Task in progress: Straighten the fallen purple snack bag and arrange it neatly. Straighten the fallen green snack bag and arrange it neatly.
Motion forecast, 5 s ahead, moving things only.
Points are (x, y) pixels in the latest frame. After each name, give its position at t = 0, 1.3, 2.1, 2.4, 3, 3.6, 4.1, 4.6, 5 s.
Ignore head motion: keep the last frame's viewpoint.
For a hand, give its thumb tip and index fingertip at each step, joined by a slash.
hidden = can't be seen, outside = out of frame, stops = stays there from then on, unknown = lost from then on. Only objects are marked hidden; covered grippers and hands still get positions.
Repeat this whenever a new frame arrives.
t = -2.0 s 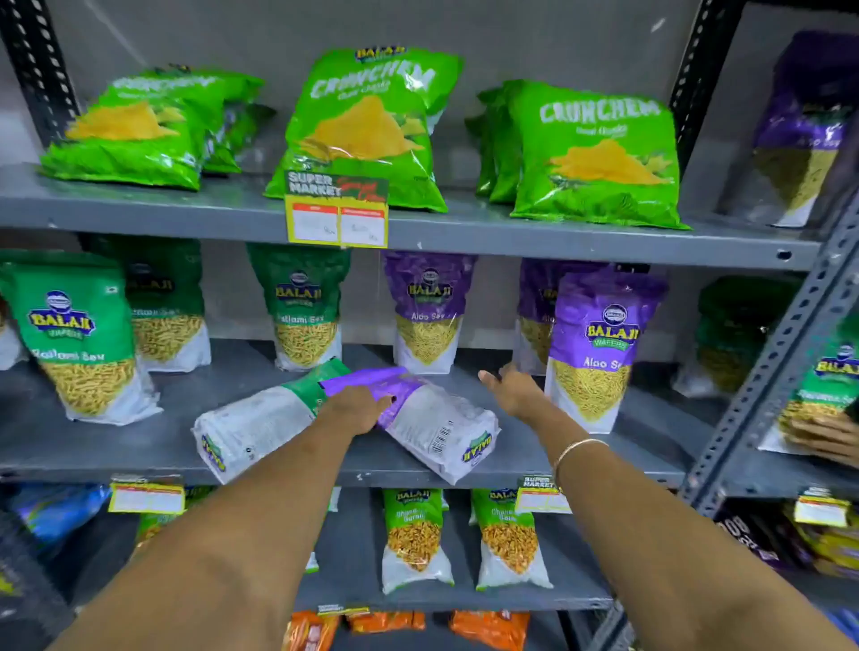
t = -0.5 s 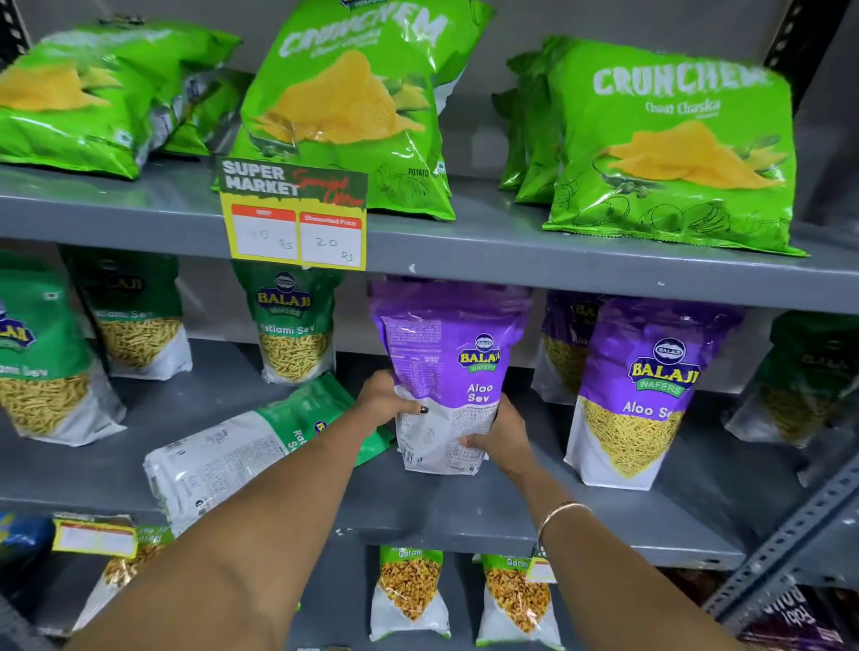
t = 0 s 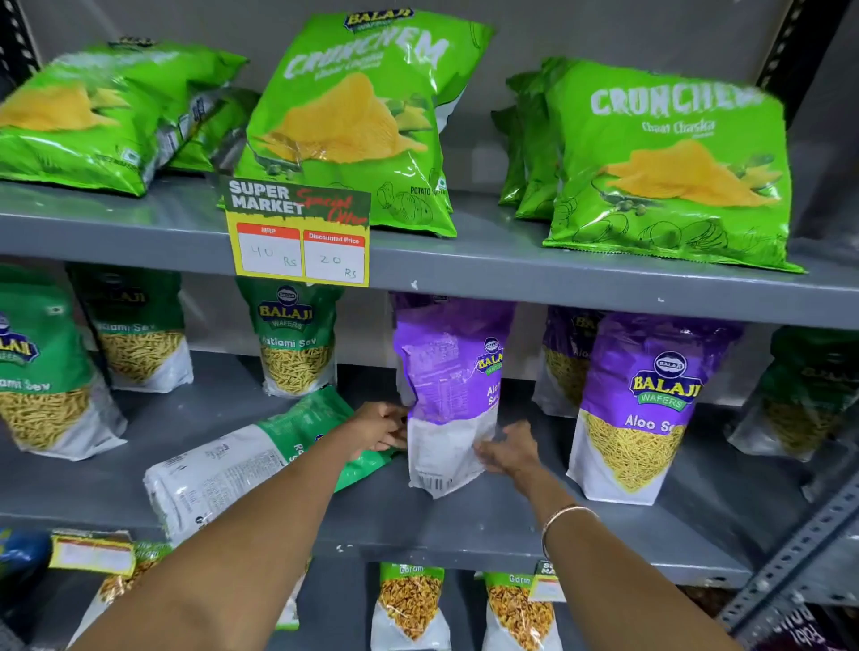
green Ratlami Sev snack bag: (255, 459) (255, 459) (268, 460) (276, 472) (259, 441) (263, 376) (252, 384) (237, 386) (252, 385)
left hand: (398, 428)/(414, 415) (423, 437)/(403, 410) (363, 429)/(337, 410) (269, 416)/(278, 414) (198, 463)/(175, 446) (216, 437)/(217, 400) (192, 436)/(209, 409) (223, 458)/(230, 384) (215, 448)/(223, 405)
right hand: (474, 448)/(505, 432) (458, 456)/(460, 412) (460, 466)/(478, 468) (339, 472)/(363, 508) (243, 461)/(254, 460) (253, 416)/(283, 385) (264, 412)/(303, 416) (207, 456)/(247, 419) (246, 437)/(290, 406)

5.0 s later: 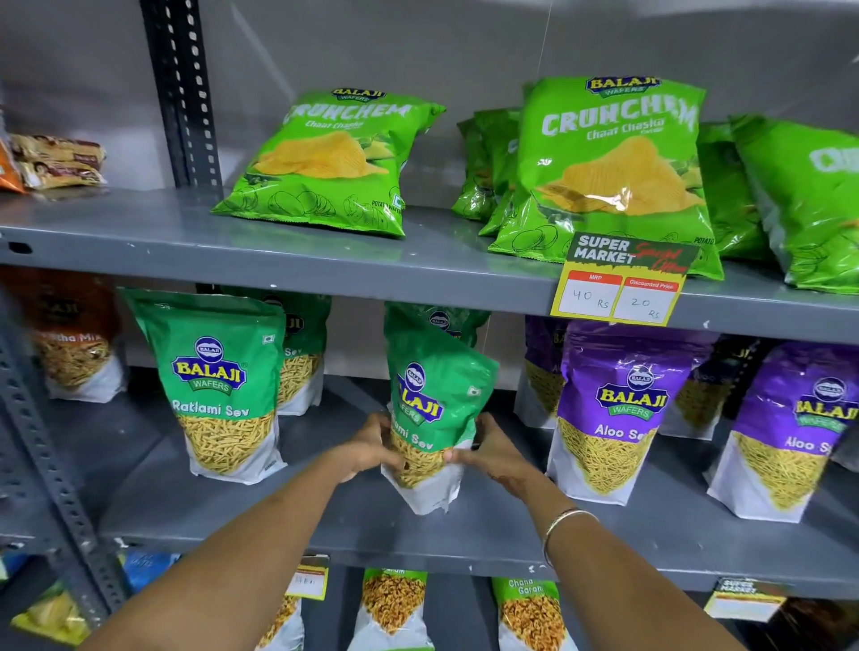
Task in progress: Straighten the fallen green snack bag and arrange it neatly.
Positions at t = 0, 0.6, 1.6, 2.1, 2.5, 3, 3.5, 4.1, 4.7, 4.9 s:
green Ratlami Sev snack bag: (432, 409) (441, 403) (437, 402) (437, 402) (437, 402) (437, 402) (437, 402) (440, 424) (438, 443) (439, 443)
green Ratlami Sev snack bag: (216, 383) (216, 383) (216, 383) (228, 400) (213, 419) (195, 426) stops
left hand: (403, 471)/(389, 429) (421, 451)/(389, 426) (193, 452)/(159, 424) (204, 481)/(189, 461) (188, 510)/(174, 484) (163, 548)/(146, 537) (388, 478)/(370, 442) (414, 502)/(388, 467) (410, 513)/(388, 479) (412, 515)/(388, 479)
right hand: (439, 460)/(457, 430) (447, 457)/(461, 419) (246, 458)/(276, 424) (205, 485)/(264, 441) (197, 510)/(250, 458) (233, 513)/(291, 471) (459, 481)/(487, 460) (448, 501)/(460, 453) (453, 517)/(468, 468) (451, 515)/(468, 467)

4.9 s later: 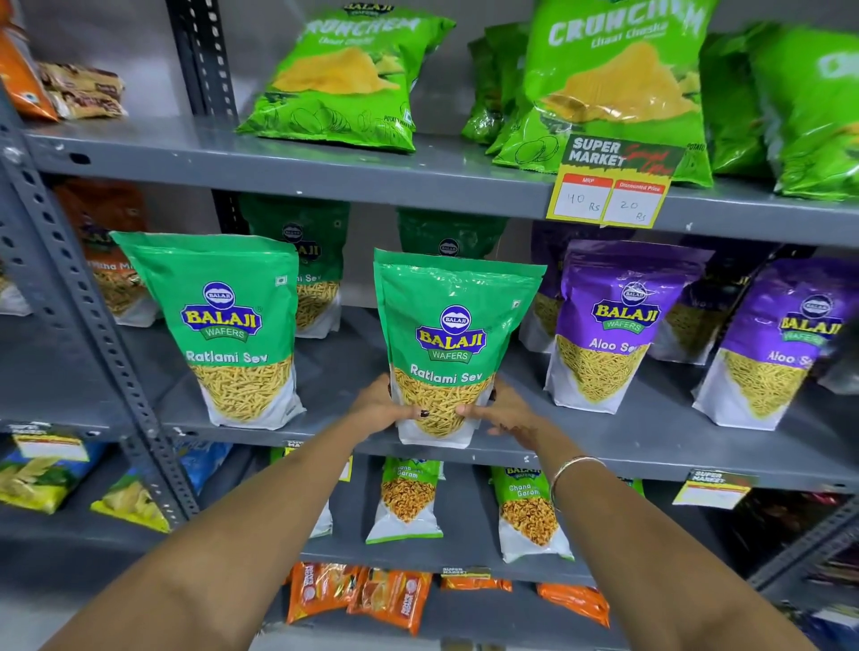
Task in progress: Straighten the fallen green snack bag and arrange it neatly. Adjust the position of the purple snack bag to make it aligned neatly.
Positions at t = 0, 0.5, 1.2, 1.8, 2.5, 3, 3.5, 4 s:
purple Aloo Sev snack bag: (615, 326) (615, 326) (595, 332) (607, 358) (635, 360) (625, 361) stops
purple Aloo Sev snack bag: (778, 344) (778, 344) (778, 344) (778, 344) (778, 344) (767, 344) (781, 359) (804, 377)
left hand: (423, 410)/(403, 384) (489, 451)/(472, 460) (578, 400)/(573, 375) (614, 431)/(570, 405) (664, 415)/(630, 372) (754, 398)/(704, 365) (760, 425)/(742, 407) (783, 443)/(751, 422)
right hand: (457, 408)/(473, 374) (559, 415)/(573, 421) (614, 398)/(608, 373) (629, 427)/(626, 400) (689, 416)/(704, 402) (799, 402)/(804, 383) (795, 429)/(798, 405) (825, 447)/(815, 422)

